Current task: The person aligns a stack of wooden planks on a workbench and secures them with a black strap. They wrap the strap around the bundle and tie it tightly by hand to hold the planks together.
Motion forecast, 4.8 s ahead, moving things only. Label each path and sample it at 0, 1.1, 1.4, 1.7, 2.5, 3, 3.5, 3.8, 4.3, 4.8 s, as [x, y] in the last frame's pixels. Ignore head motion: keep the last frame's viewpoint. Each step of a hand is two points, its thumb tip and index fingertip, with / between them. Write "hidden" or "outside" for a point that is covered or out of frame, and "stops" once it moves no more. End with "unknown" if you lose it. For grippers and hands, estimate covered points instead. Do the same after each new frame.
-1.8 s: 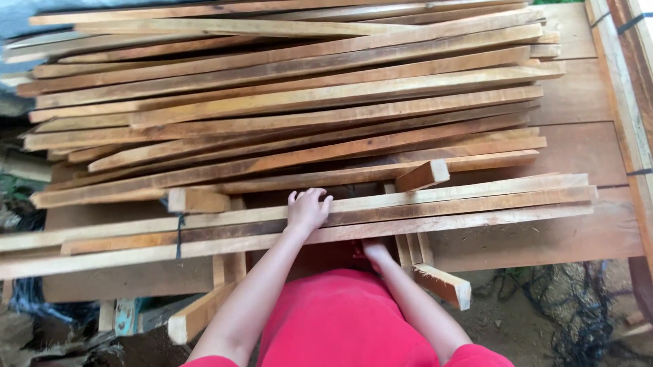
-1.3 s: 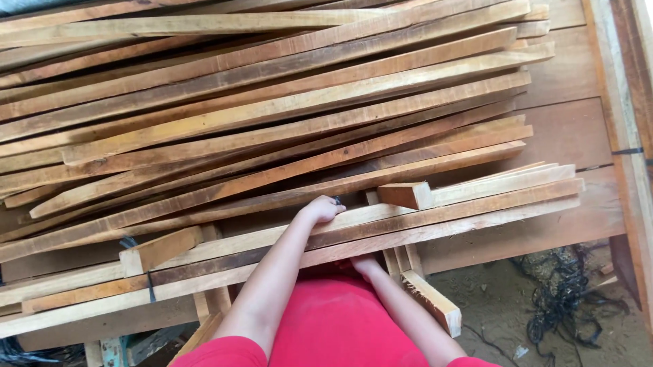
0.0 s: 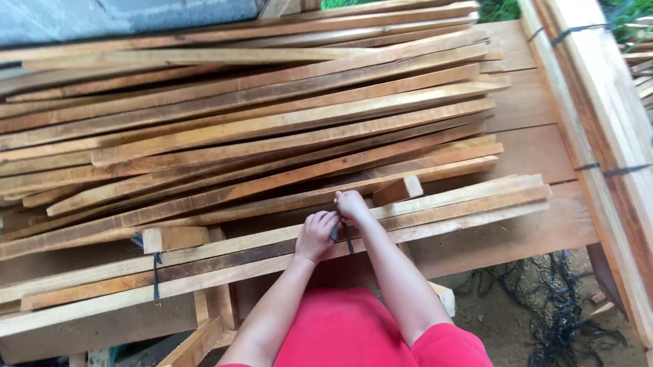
black strap: [344, 232] [345, 211] [345, 220] [349, 216] [342, 204] [349, 208] [341, 203] [341, 202] [338, 206] [342, 208]
left hand: [341, 224]/[340, 217] [337, 207]/[335, 219] [332, 198]/[338, 213] [336, 204]/[333, 214] [339, 200]/[340, 211] [338, 205]/[339, 204] [345, 200]/[345, 202] [324, 191]/[323, 195] [330, 187]/[335, 197] [341, 200]/[342, 209]
right hand: [338, 193]/[335, 204] [344, 211]/[343, 209] [349, 237]/[344, 259] [353, 225]/[350, 250] [338, 204]/[343, 207] [349, 208]/[350, 205] [338, 213]/[336, 215] [338, 205]/[338, 216] [336, 204]/[336, 213] [347, 200]/[346, 209]

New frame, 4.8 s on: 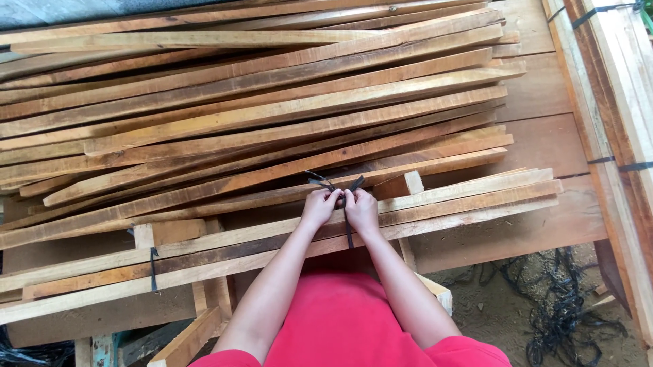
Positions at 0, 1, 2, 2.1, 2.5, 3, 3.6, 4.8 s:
right hand: [347, 192]/[345, 201] [348, 204]/[344, 197] [341, 206]/[340, 202] [341, 206]/[343, 197] [341, 196]/[336, 201] [341, 222]/[339, 221] [342, 223]/[343, 220] [342, 222]/[345, 221]

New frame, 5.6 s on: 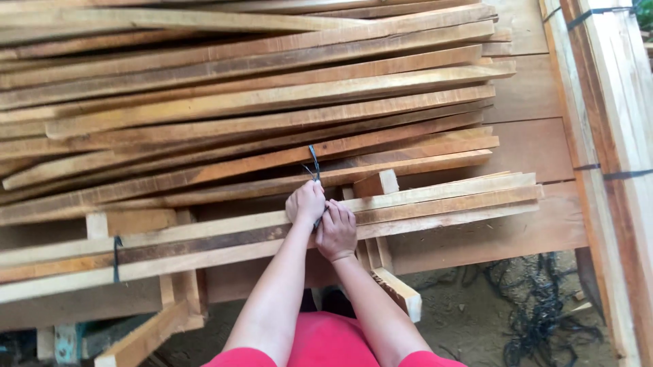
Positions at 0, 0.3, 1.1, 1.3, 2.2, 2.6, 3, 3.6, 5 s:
right hand: [320, 220]/[321, 211] [321, 223]/[322, 213] [320, 221]/[321, 219] [320, 221]/[321, 219] [320, 201]/[318, 212] [314, 228]/[312, 229] [323, 189]/[317, 202] [328, 217]/[330, 221] [316, 202]/[316, 207]

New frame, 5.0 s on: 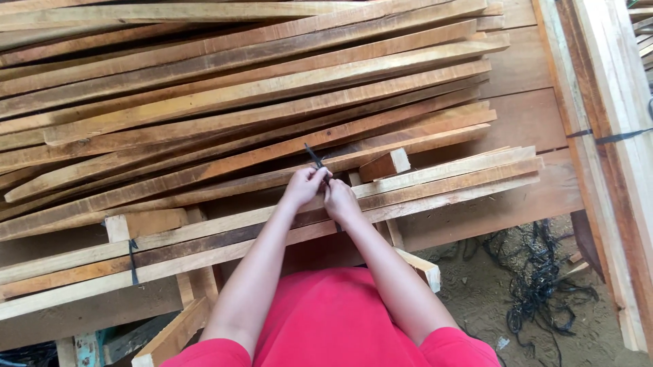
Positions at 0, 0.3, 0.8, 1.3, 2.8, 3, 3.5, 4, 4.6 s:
black strap: [328, 186] [330, 193] stops
left hand: [328, 170]/[328, 180] [322, 194]/[330, 188] [328, 190]/[329, 188] [328, 191]/[330, 188] [326, 189]/[328, 187] [326, 191]/[328, 186] [326, 185]/[326, 187] [327, 176]/[323, 178] [336, 186]/[330, 185]
right hand: [328, 188]/[328, 192] [325, 187]/[328, 194] [329, 187]/[330, 186] [334, 189]/[328, 183] [320, 195]/[330, 187] [326, 196]/[331, 185] [334, 193]/[339, 197] [333, 207]/[339, 210] [323, 205]/[338, 210]

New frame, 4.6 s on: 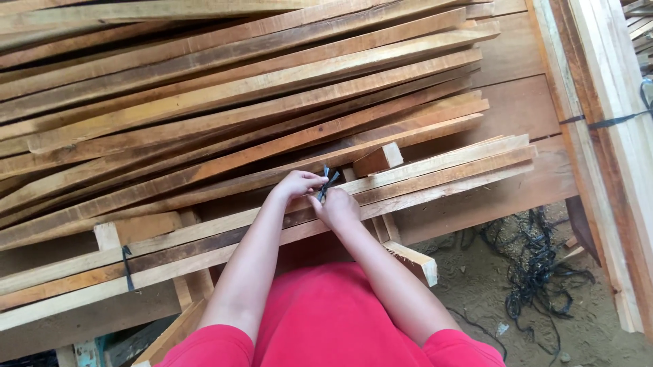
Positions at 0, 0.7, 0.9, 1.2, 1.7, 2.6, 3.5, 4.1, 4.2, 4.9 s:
bundle of wooden planks: [261, 231] [261, 231] [261, 231] [262, 228] [260, 228] [256, 226] [249, 225] [250, 229] [249, 234] [259, 260]
black strap: [323, 193] [324, 189] [324, 191] [326, 189] [327, 200] [346, 229] stops
left hand: [326, 181]/[321, 180] [317, 181]/[321, 185] [319, 183]/[322, 185] [316, 178]/[318, 179] [321, 188]/[320, 184] [272, 195]/[269, 190] [259, 203]/[253, 198] [268, 221]/[256, 206] [266, 238]/[255, 216] [262, 273]/[252, 239]
right hand: [313, 202]/[330, 205] [321, 199]/[329, 205] [322, 206]/[328, 211] [331, 184]/[333, 188] [309, 169]/[335, 177] [303, 166]/[306, 162] [275, 215]/[284, 202] [278, 226]/[284, 196] [281, 234]/[285, 200] [284, 275]/[287, 235]

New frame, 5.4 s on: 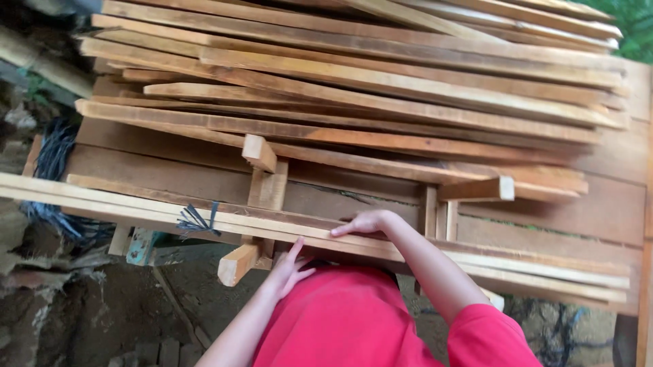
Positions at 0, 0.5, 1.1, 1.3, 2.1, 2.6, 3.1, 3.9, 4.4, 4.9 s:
bundle of wooden planks: [316, 234] [325, 219] [331, 221] [330, 221] [338, 215] [345, 222] [340, 221] [339, 221] [321, 206] [325, 201]
left hand: [304, 235]/[294, 249] [316, 195]/[322, 208] [266, 189]/[268, 207] [269, 186]/[265, 203] [357, 218]/[354, 234] [385, 201]/[384, 222] [316, 193]/[333, 210] [335, 206]/[326, 225] [325, 205]/[322, 212] [321, 203]/[319, 216]
right hand: [331, 236]/[341, 227] [346, 218]/[352, 210] [273, 224]/[278, 196] [274, 225]/[281, 196] [370, 208]/[381, 206] [376, 219]/[388, 220] [341, 222]/[355, 211] [361, 227]/[371, 210] [355, 233]/[364, 186] [358, 232]/[371, 185]

